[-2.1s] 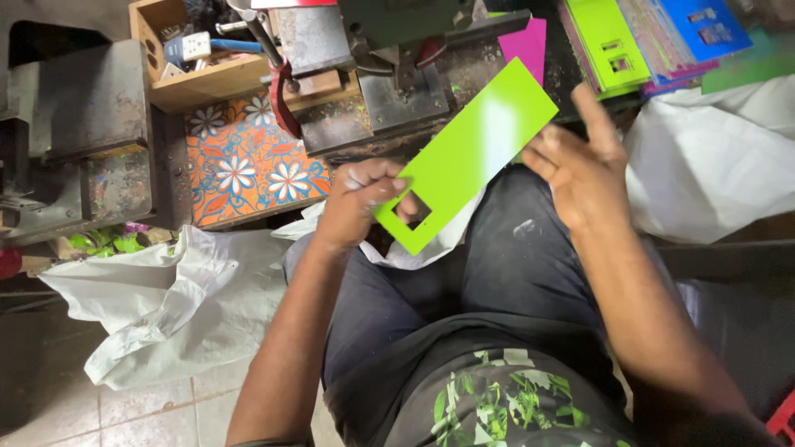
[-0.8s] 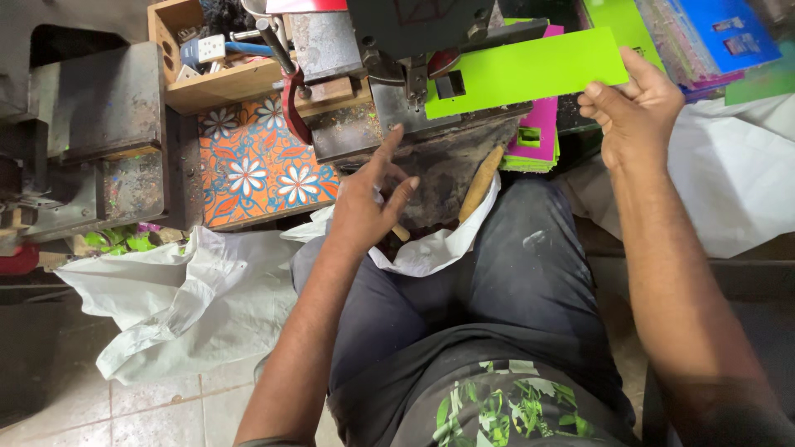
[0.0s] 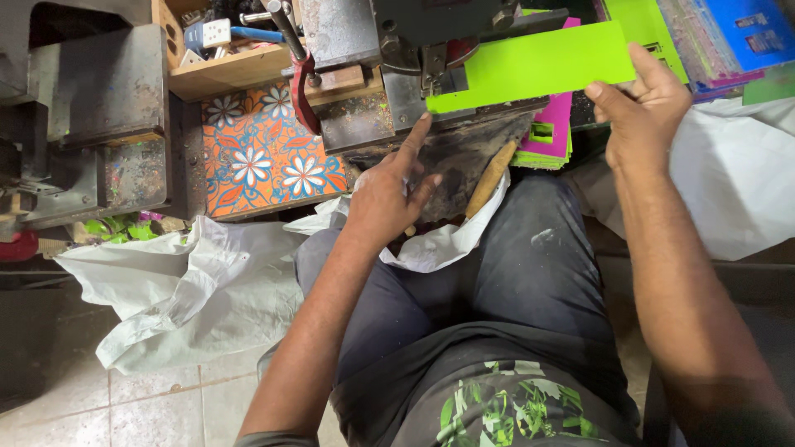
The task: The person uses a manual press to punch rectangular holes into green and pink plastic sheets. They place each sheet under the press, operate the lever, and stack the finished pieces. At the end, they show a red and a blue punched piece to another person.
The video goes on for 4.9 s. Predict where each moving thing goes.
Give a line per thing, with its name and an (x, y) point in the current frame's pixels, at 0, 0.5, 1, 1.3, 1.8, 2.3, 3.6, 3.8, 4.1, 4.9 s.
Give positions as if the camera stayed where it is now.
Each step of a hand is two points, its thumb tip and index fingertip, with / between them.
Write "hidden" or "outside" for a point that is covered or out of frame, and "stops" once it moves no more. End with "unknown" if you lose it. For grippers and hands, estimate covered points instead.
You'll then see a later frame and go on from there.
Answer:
green plastic sheet: (530, 67) (477, 74) stops
left hand: (438, 181)/(423, 113) (404, 172)/(389, 113) (388, 162)/(379, 118) (384, 158)/(379, 118) (380, 157)/(379, 119) (380, 157)/(381, 119) (381, 157)/(381, 120) (380, 156)/(380, 119) (380, 156)/(381, 119) (384, 154)/(371, 116)
right hand: (592, 83)/(624, 40) (540, 92)/(567, 50) (530, 95)/(555, 53) (528, 93)/(555, 53) (527, 94)/(556, 53) (528, 93)/(559, 51) (530, 93)/(559, 55) (530, 93)/(559, 55) (530, 93)/(559, 55) (540, 86)/(566, 52)

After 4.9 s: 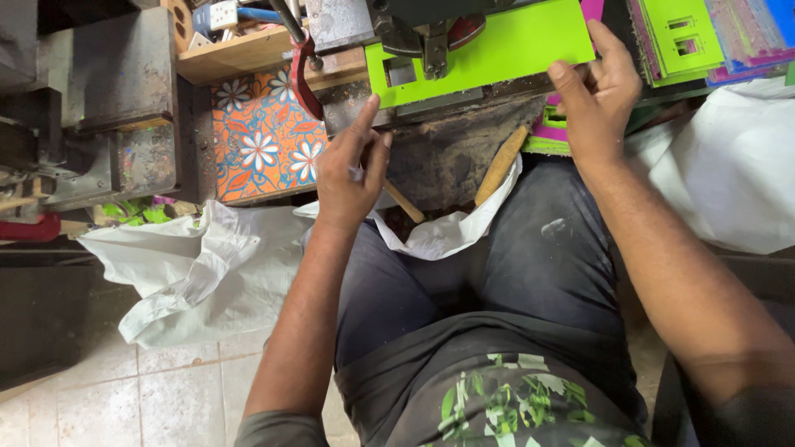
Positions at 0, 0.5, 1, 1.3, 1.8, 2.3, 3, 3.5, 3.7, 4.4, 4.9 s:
green plastic sheet: (479, 55) (498, 34) (492, 31) (502, 69) (685, 85) outside outside stops
pink plastic sheet: (591, 10) (591, 10) (591, 10) (591, 10) (591, 10) (591, 10) (611, 36) outside (750, 14) (621, 7) outside
left hand: (387, 138)/(372, 99) (369, 90)/(350, 72) (379, 82)/(371, 80) (396, 129)/(389, 132) (594, 211)/(580, 173) (484, 244)/(470, 215) (499, 235)/(489, 212) (535, 203)/(520, 184) (533, 163)/(534, 162) (479, 114)/(463, 96) (469, 150)/(444, 93)
right hand: (554, 65)/(584, 26) (570, 55)/(579, 29) (566, 62)/(575, 34) (579, 93)/(587, 64) (666, 75)/(666, 63) outside (591, 6)/outside outside (730, 53)/(741, 30) (663, 47)/(677, 20) (630, 55)/(657, 14)

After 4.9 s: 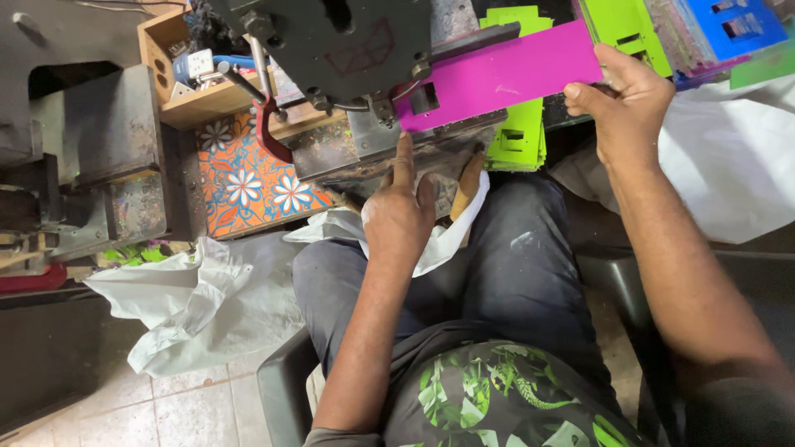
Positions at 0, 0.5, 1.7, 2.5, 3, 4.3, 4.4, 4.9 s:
pink plastic sheet: (498, 77) (485, 81) (400, 104) (394, 104) (392, 106) (391, 107) (390, 109) (395, 113)
left hand: (429, 181)/(400, 133) (429, 184)/(407, 129) (366, 202)/(346, 151) stops
right hand: (569, 84)/(589, 45) (569, 82)/(589, 46) (499, 108)/(511, 68) (503, 108)/(515, 73) (502, 109)/(516, 73) (506, 107)/(520, 72) (504, 107)/(517, 72) (516, 98)/(532, 68)

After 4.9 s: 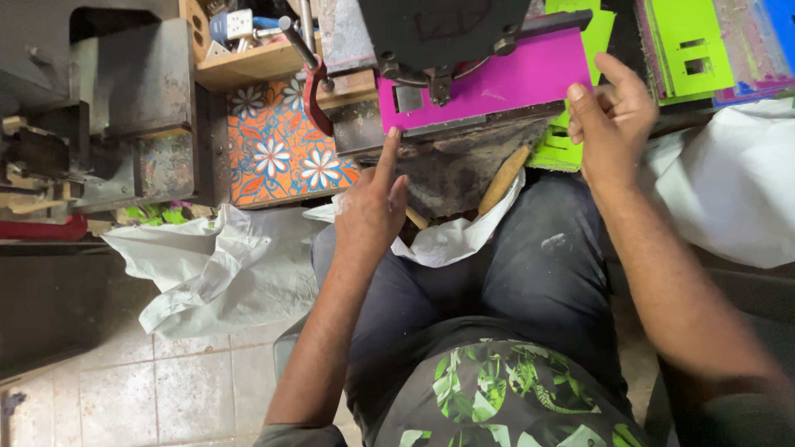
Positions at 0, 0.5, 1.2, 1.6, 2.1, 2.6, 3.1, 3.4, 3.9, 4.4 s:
pink plastic sheet: (484, 82) (497, 84) (498, 79) (492, 80) (490, 83) (491, 96) (645, 164) (700, 28) (707, 19) (709, 38)
green plastic sheet: (559, 133) (559, 133) (559, 133) (559, 133) (559, 133) (559, 133) (559, 133) (559, 133) (559, 133) (580, 91)
left hand: (406, 183)/(393, 128) (380, 112)/(370, 109) (382, 101)/(373, 107) (385, 102)/(376, 107) (388, 99)/(379, 107) (402, 118)/(393, 127) (581, 239)/(568, 224) (552, 240)/(541, 199) (463, 265)/(455, 243) (490, 251)/(480, 227)
right hand: (573, 89)/(594, 59) (571, 91)/(585, 62) (571, 89)/(579, 61) (571, 89)/(581, 61) (572, 86)/(579, 63) (578, 100)/(584, 73) (633, 162)/(630, 145) (646, 63)/(698, 16) (640, 26)/outside (559, 52)/outside

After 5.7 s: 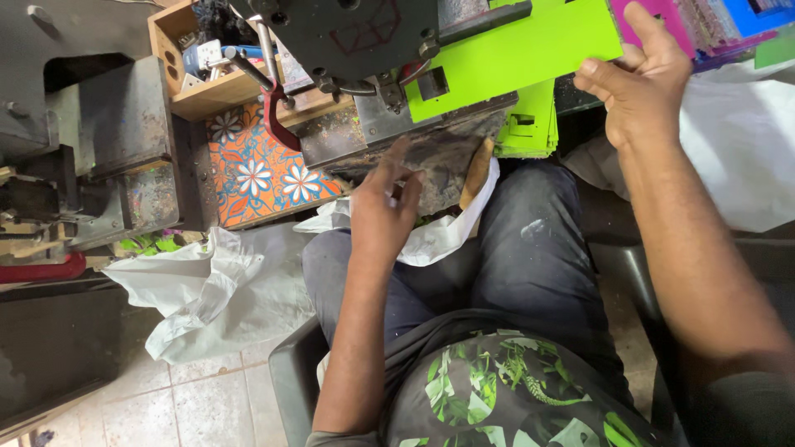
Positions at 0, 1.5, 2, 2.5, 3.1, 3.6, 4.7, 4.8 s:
green plastic sheet: (513, 60) (509, 64) (491, 65) (436, 82) (435, 82) (435, 82) hidden hidden
left hand: (420, 180)/(402, 142) (430, 174)/(408, 116) (414, 171)/(396, 121) (366, 182)/(350, 136) (370, 182)/(348, 137) (370, 182)/(348, 136) (359, 211)/(334, 168) (353, 211)/(330, 177)
right hand: (591, 60)/(619, 12) (583, 67)/(600, 21) (565, 74)/(581, 30) (509, 89)/(529, 48) stops

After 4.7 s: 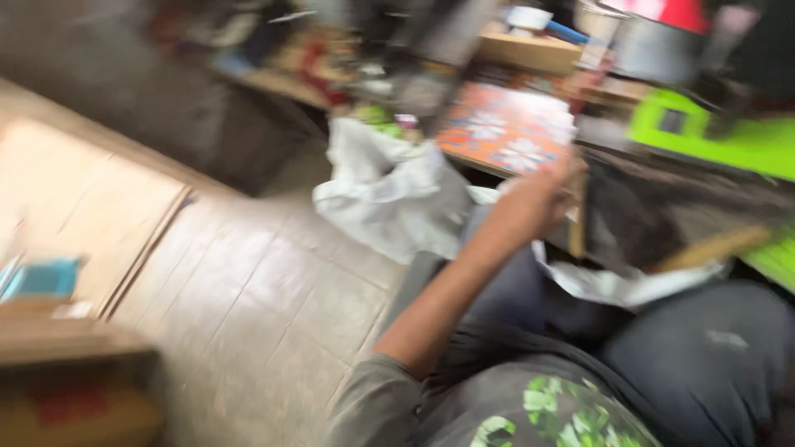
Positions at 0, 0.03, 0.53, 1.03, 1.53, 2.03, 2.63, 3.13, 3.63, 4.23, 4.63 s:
green plastic sheet: hidden hidden hidden (769, 120) (759, 144) (754, 154) (753, 154) (755, 155) (764, 235) outside outside
left hand: (570, 209)/(584, 161) (563, 206)/(569, 167) (480, 206)/(471, 184) (518, 207)/(512, 185) (625, 128)/(609, 128) (634, 126)/(618, 130) (637, 127)/(621, 133) (634, 129)/(617, 134) (637, 252)/(620, 249) (787, 366)/outside (634, 318)/(643, 279)

